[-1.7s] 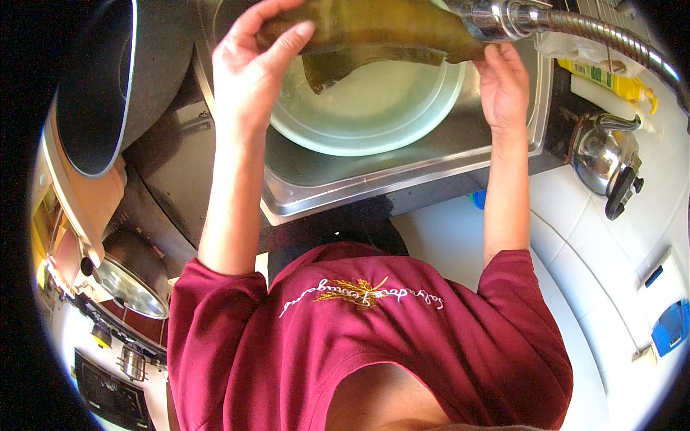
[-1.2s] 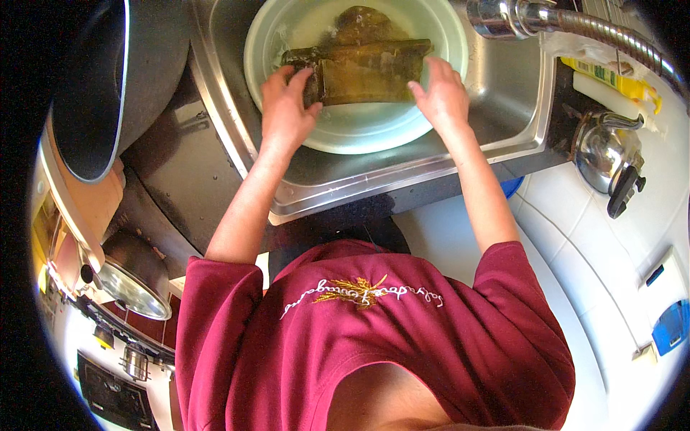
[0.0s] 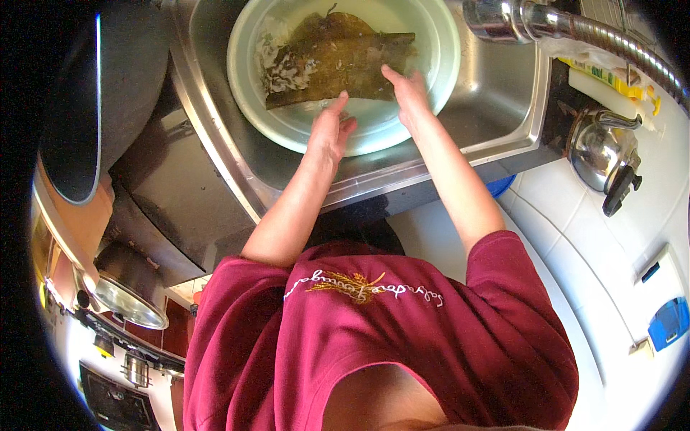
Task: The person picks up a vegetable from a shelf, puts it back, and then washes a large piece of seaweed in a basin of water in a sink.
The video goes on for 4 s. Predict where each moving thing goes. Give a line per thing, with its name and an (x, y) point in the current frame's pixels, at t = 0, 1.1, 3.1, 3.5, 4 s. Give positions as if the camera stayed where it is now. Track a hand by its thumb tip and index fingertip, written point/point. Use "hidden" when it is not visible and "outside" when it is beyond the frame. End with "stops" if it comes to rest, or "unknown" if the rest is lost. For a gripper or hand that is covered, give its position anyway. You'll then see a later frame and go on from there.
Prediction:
large sheet of brown-green seaweed: (337, 67) (336, 64) (358, 78) (353, 97) (359, 101)
left hand: (344, 93)/(342, 98) (341, 68)/(347, 71) (357, 118)/(329, 103) (359, 137)/(344, 110) (357, 124)/(332, 105)
right hand: (385, 69)/(411, 71) (369, 60)/(371, 63) (382, 122)/(401, 91) (378, 126)/(390, 107) (365, 131)/(390, 107)

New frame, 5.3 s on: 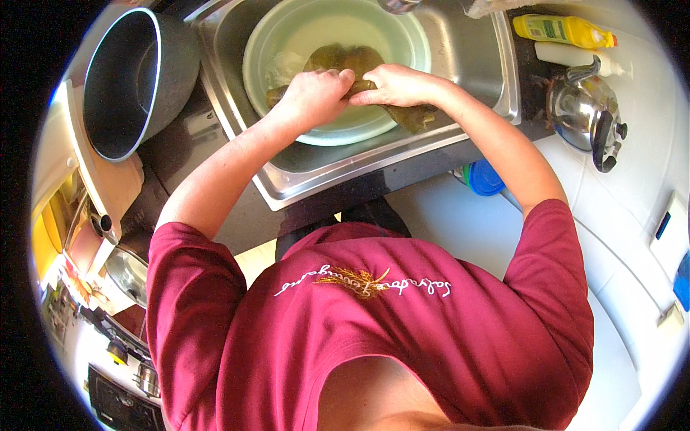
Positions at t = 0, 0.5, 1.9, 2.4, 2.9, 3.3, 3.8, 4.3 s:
large sheet of brown-green seaweed: (359, 84) (364, 81) (358, 59) (356, 58) (351, 52) (352, 48) (351, 63) (349, 78)
left hand: (349, 104)/(346, 76) (355, 101)/(351, 76) (358, 73)/(345, 64) (357, 76)/(346, 63) (360, 66)/(345, 60) (363, 66)/(346, 56) (358, 84)/(341, 78) (352, 99)/(343, 88)
right hand: (355, 106)/(377, 89) (361, 105)/(368, 87) (366, 77)/(380, 55) (367, 74)/(375, 50) (367, 65)/(368, 44) (363, 59)/(370, 43) (364, 75)/(368, 55) (360, 89)/(359, 66)

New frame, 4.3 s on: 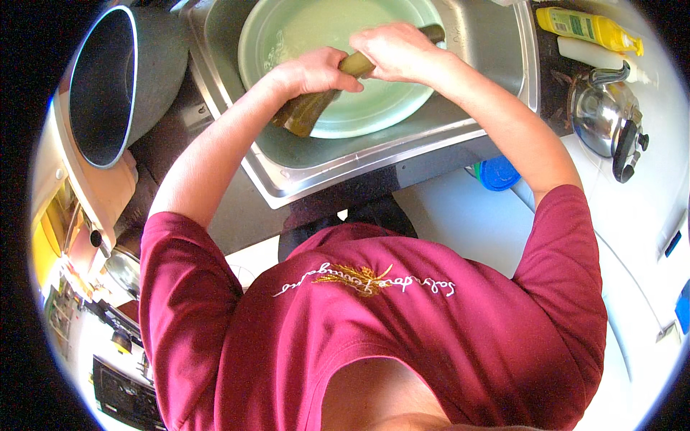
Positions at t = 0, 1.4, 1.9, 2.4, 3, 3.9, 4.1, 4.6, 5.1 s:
large sheet of brown-green seaweed: (356, 66) (332, 85) (329, 76) (358, 82) (360, 84) (358, 97) (361, 96) (352, 97) (343, 85)
left hand: (359, 89)/(349, 76) (342, 71)/(340, 71) (336, 66)/(337, 65) (360, 70)/(370, 72) (363, 66)/(375, 74) (352, 77)/(373, 98) (360, 77)/(370, 93) (358, 80)/(358, 88) (341, 72)/(356, 75)
right hand: (368, 78)/(368, 52) (367, 38)/(365, 13) (351, 45)/(338, 51) (356, 60)/(350, 59) (401, 37)/(350, 48) (359, 35)/(345, 44) (350, 41)/(350, 47) (341, 36)/(340, 44) (409, 28)/(397, 31)

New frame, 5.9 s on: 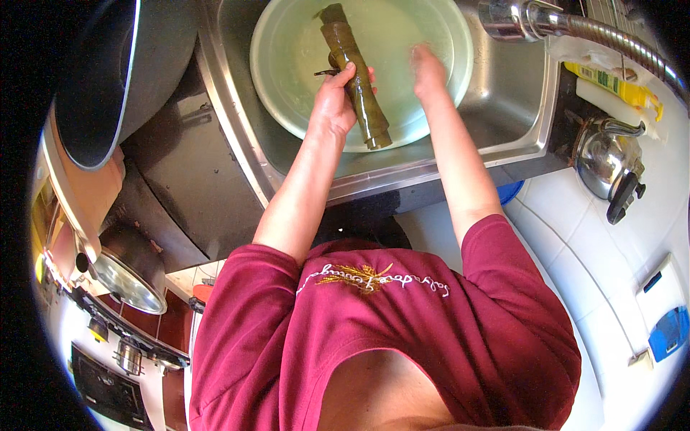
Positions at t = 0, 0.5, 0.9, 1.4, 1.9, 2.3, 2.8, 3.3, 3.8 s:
large sheet of brown-green seaweed: (355, 78) (384, 67) (429, 109) (392, 134) (398, 122) (452, 82) (473, 107) (462, 112) (449, 99)
left hand: (348, 64)/(359, 65) (382, 54)/(394, 54) (433, 95)/(440, 91) (402, 133)/(396, 120) (381, 161)/(371, 121) (287, 196)/(292, 164) (286, 205)/(289, 174) (303, 211)/(294, 181) (268, 247)/(269, 227)
right hand: (421, 45)/(413, 45) (416, 91)/(426, 74) (411, 88)/(416, 80) (355, 125)/(377, 105) (381, 97)/(390, 94) (433, 86)/(412, 76) (462, 117)/(453, 98) (450, 110)/(451, 102) (428, 87)/(435, 85)

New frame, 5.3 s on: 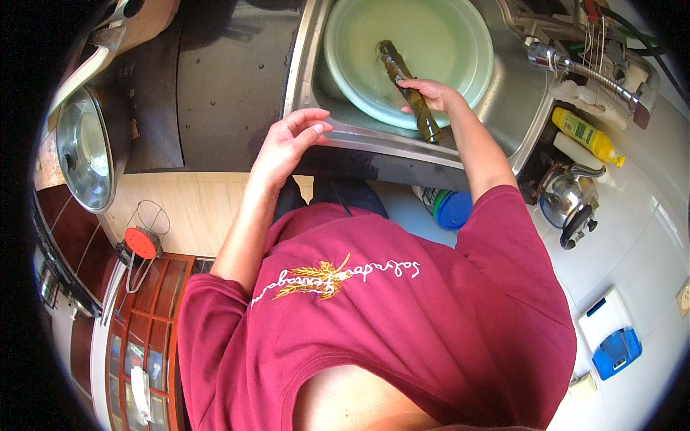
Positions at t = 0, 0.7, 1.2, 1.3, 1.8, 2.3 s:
large sheet of brown-green seaweed: (409, 92) (404, 83) (477, 55) (462, 51) (494, 83) (519, 143)
left hand: (322, 125)/(326, 115) (325, 123)/(330, 113) (297, 131)/(305, 117) (286, 126)/(294, 113) (234, 186)/(242, 166) (156, 246)/(161, 228)
right hand: (398, 82)/(396, 89) (393, 70)/(387, 77) (469, 68)/(481, 58) (476, 78)/(483, 68) (493, 102)/(502, 92) (499, 143)/(510, 133)

